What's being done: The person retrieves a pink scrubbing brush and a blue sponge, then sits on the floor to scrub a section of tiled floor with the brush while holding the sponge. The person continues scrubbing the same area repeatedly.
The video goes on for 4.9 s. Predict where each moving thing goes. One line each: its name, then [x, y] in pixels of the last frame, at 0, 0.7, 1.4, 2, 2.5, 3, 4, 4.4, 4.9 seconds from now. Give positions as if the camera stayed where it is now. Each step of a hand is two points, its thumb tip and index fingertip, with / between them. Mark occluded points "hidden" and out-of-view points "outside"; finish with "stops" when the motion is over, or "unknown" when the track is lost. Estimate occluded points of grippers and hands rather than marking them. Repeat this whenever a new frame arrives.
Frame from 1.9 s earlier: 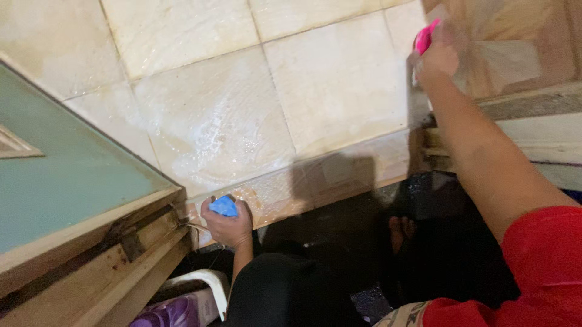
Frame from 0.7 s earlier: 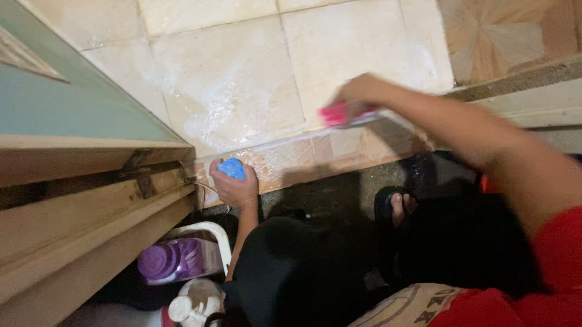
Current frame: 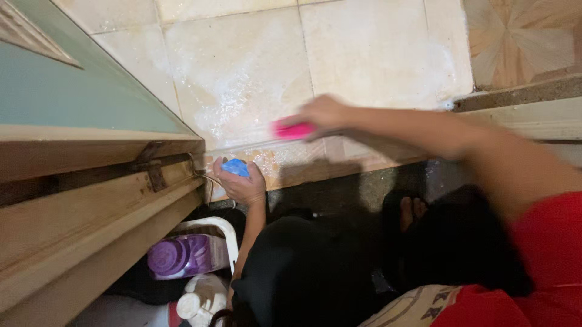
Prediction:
pink scrubbing brush: [296, 130] [248, 126] [237, 121] [386, 63] [367, 55] [240, 81] [167, 77] outside [274, 93]
left hand: [249, 163]/[217, 159] [249, 165]/[218, 157] [249, 165]/[220, 157] [251, 164]/[220, 154] [251, 163]/[222, 152] [256, 164]/[227, 153] [257, 160]/[229, 154] [252, 161]/[224, 153] [252, 165]/[223, 156]
right hand: [304, 145]/[279, 129] [242, 137]/[234, 122] [251, 135]/[244, 116] [383, 66]/[388, 65] [364, 71]/[375, 48] [246, 94]/[231, 68] [186, 90]/[178, 73] outside [280, 104]/[282, 108]

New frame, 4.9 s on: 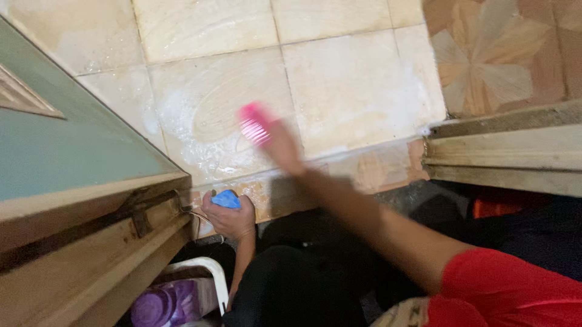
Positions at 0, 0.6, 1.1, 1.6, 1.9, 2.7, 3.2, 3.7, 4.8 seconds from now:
pink scrubbing brush: [256, 125] [419, 96] [294, 184] [310, 188] [397, 169] [393, 187] [302, 206] [421, 150] [418, 181]
blue sponge: [226, 200] [226, 202] [207, 202] [252, 182] [257, 175] [280, 164] [228, 167] [230, 169] [225, 170]
left hand: [238, 199]/[207, 193] [237, 202]/[205, 195] [211, 198]/[195, 195] [239, 171]/[242, 161] [236, 163]/[252, 157] [295, 160]/[286, 149] [239, 168]/[221, 151] [238, 171]/[219, 153] [234, 174]/[214, 156]
right hand: [263, 136]/[265, 139] [407, 111]/[428, 82] [303, 189]/[298, 159] [322, 187]/[321, 179] [385, 181]/[404, 157] [383, 189]/[407, 173] [300, 222]/[302, 198] [404, 160]/[435, 139] [400, 190]/[423, 184]

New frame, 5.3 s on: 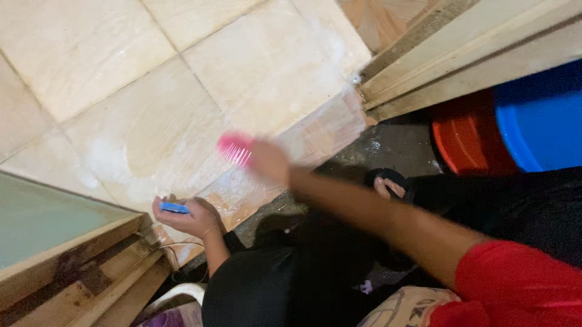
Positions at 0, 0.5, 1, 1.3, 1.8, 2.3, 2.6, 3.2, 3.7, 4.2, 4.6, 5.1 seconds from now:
pink scrubbing brush: [238, 151] [240, 113] [184, 163] [212, 108] [239, 106] [265, 76] [273, 71] [308, 48] [288, 48] [292, 39] [177, 154] [325, 36]
blue sponge: [174, 208] [172, 203] [185, 192] [192, 185] [161, 212] [145, 171] [143, 156] [129, 164] [81, 171] [227, 94] [113, 156] [117, 165]
left hand: [186, 204]/[156, 197] [181, 193]/[159, 194] [183, 173]/[197, 157] [192, 176]/[179, 173] [165, 206]/[139, 204] [161, 169]/[128, 161] [162, 161]/[144, 145] [142, 157]/[122, 148] [104, 160]/[92, 156] [231, 107]/[237, 90] [133, 152]/[119, 144] [135, 163]/[121, 152]
right hand: [241, 164]/[230, 142] [246, 124]/[243, 113] [180, 186]/[186, 150] [217, 123]/[219, 92] [240, 119]/[249, 106] [268, 87]/[277, 75] [276, 78]/[281, 53] [299, 66]/[312, 32] [290, 66]/[299, 24] [292, 59]/[301, 19] [195, 168]/[188, 150] [313, 54]/[328, 46]

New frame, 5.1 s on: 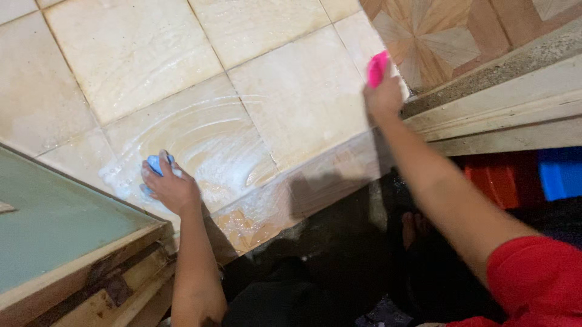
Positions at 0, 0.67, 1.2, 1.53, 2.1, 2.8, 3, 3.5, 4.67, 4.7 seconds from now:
pink scrubbing brush: [377, 71] [351, 80] [207, 148] [365, 43] [193, 104] [388, 53] [401, 94] [298, 184] [307, 122] [289, 131]
blue sponge: [156, 165] [156, 163] [161, 163] [160, 164] [161, 162] [158, 162] [159, 162] [166, 167] [165, 188] [167, 188]
left hand: [174, 166]/[162, 153] [172, 165]/[163, 152] [175, 163]/[167, 151] [174, 163]/[165, 150] [177, 161]/[165, 149] [172, 160]/[162, 148] [174, 167]/[165, 149] [188, 173]/[157, 159] [176, 190]/[159, 184] [177, 192]/[160, 185]
right hand: [363, 86]/[378, 80] [349, 93]/[358, 81] [224, 162]/[217, 141] [353, 61]/[368, 44] [208, 114]/[206, 95] [385, 74]/[389, 63] [381, 121]/[386, 108] [300, 191]/[306, 188] [308, 128]/[306, 113] [291, 133]/[287, 120]

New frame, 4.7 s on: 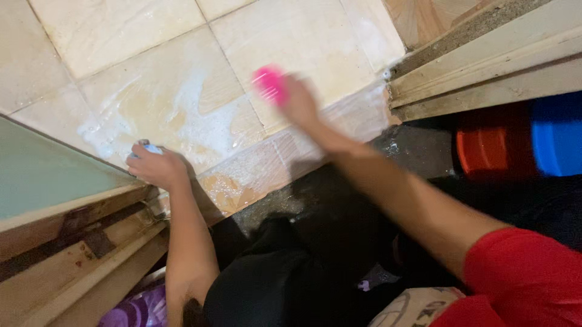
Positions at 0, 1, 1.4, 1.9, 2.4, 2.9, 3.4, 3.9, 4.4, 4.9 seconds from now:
pink scrubbing brush: [272, 86] [336, 38] [293, 72] [337, 36] [258, 106] [245, 134] [350, 48] [245, 94] [315, 18] [280, 20]
blue sponge: [151, 150] [167, 157] stops
left hand: [162, 154]/[143, 146] [178, 155]/[149, 146] [173, 156]/[146, 148] stops
right hand: [275, 88]/[269, 74] [324, 51]/[339, 50] [286, 85]/[293, 76] [324, 35]/[338, 50] [245, 119]/[251, 112] [228, 156]/[238, 144] [337, 48]/[358, 54] [235, 105]/[241, 99] [310, 19]/[326, 25] [278, 33]/[290, 19]

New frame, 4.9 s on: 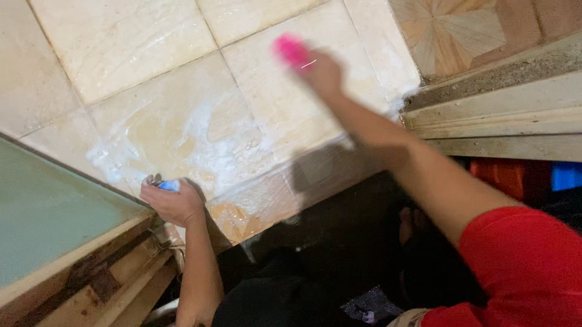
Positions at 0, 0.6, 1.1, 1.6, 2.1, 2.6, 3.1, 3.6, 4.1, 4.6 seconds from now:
pink scrubbing brush: [294, 52] [382, 43] [219, 166] [315, 102] [209, 163] [195, 140] [198, 114] [66, 118] [174, 46] [224, 80]
blue sponge: [167, 186] [169, 188] [168, 193] [167, 193] [183, 168] [299, 154] [293, 159] [289, 154] [293, 154] [289, 151]
left hand: [176, 184]/[151, 180] [179, 184]/[151, 183] [179, 188]/[146, 191] [178, 186]/[146, 191] [192, 149]/[161, 157] [228, 154]/[200, 129] [207, 127]/[186, 113] [108, 118]/[79, 120] [178, 56]/[167, 43] [225, 91]/[212, 75]
right hand: [292, 65]/[304, 51] [379, 63]/[397, 43] [227, 177]/[225, 158] [309, 114]/[325, 105] [208, 168]/[216, 132] [290, 155]/[294, 134] [284, 163]/[282, 143] [282, 162]/[278, 143] [287, 162]/[282, 142] [282, 159]/[278, 140]

